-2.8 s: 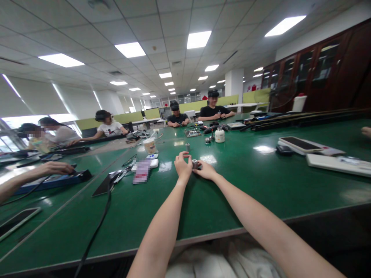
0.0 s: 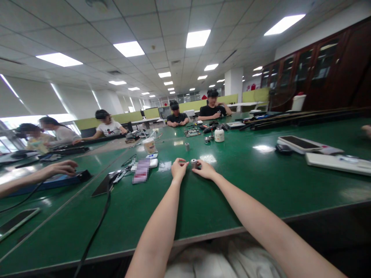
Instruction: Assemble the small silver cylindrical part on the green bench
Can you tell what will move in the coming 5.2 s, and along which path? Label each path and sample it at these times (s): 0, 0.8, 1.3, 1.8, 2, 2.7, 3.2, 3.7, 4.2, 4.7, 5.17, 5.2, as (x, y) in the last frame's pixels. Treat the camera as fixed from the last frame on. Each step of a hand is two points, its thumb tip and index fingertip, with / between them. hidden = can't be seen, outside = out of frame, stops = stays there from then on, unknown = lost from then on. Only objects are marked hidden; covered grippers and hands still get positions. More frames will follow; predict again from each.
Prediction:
left hand: (188, 162)/(185, 161) (190, 156)/(188, 155) (192, 158)/(192, 156) (193, 159)/(193, 157) (193, 159)/(193, 156) (190, 155)/(189, 154) (188, 166)/(185, 162) (190, 156)/(187, 154) (194, 157)/(192, 154) (193, 158)/(193, 155) (195, 157)/(190, 156) (195, 157)/(190, 156)

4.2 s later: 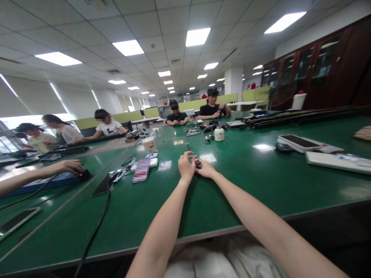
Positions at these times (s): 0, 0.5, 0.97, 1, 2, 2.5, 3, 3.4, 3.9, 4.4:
left hand: (194, 157)/(193, 154) (193, 157)/(193, 154) (196, 156)/(191, 155) (196, 156)/(190, 156) (189, 164)/(187, 163) (194, 156)/(192, 156) (194, 157)/(193, 155) (193, 158)/(194, 154) (193, 157)/(189, 152) (194, 157)/(188, 154)

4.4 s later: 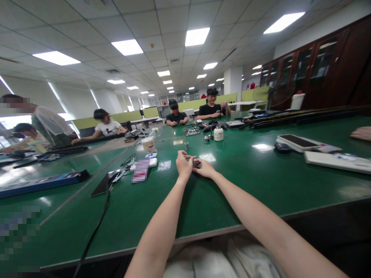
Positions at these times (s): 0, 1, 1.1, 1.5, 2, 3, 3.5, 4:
left hand: (194, 156)/(187, 153) (195, 156)/(188, 153) (195, 156)/(188, 153) (193, 158)/(189, 154) (187, 165)/(185, 161) (192, 157)/(188, 150) (193, 159)/(191, 151) (193, 160)/(192, 152)

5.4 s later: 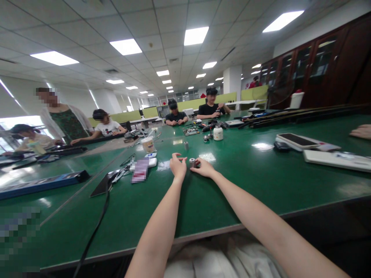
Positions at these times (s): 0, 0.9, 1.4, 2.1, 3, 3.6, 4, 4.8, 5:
left hand: (185, 158)/(181, 155) (190, 155)/(189, 153) (193, 156)/(192, 153) (192, 156)/(190, 153) (191, 153)/(185, 150) (187, 165)/(184, 164) (193, 156)/(191, 152) stops

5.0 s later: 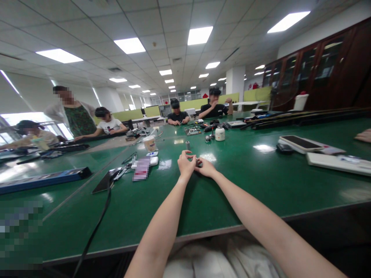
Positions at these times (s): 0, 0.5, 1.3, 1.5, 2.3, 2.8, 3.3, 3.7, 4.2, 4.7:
left hand: (194, 157)/(191, 153) (194, 155)/(189, 151) (188, 156)/(186, 154) (192, 155)/(189, 152) (199, 169)/(196, 161) (202, 171)/(197, 163) stops
right hand: (194, 169)/(194, 163) (193, 169)/(195, 163) (193, 168)/(194, 162) (193, 169)/(194, 163) (195, 159)/(194, 159) (203, 157)/(203, 157) (203, 158)/(203, 158) (197, 158)/(195, 158) stops

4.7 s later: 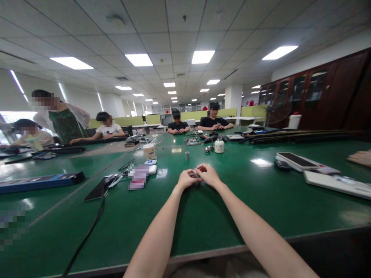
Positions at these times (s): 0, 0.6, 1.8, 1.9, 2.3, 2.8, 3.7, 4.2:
right hand: (196, 170)/(196, 170) (202, 170)/(202, 170) (197, 167)/(199, 171) (197, 166)/(199, 170) (201, 164)/(200, 165) (203, 166)/(203, 167) (199, 163)/(199, 169) (202, 170)/(203, 170)

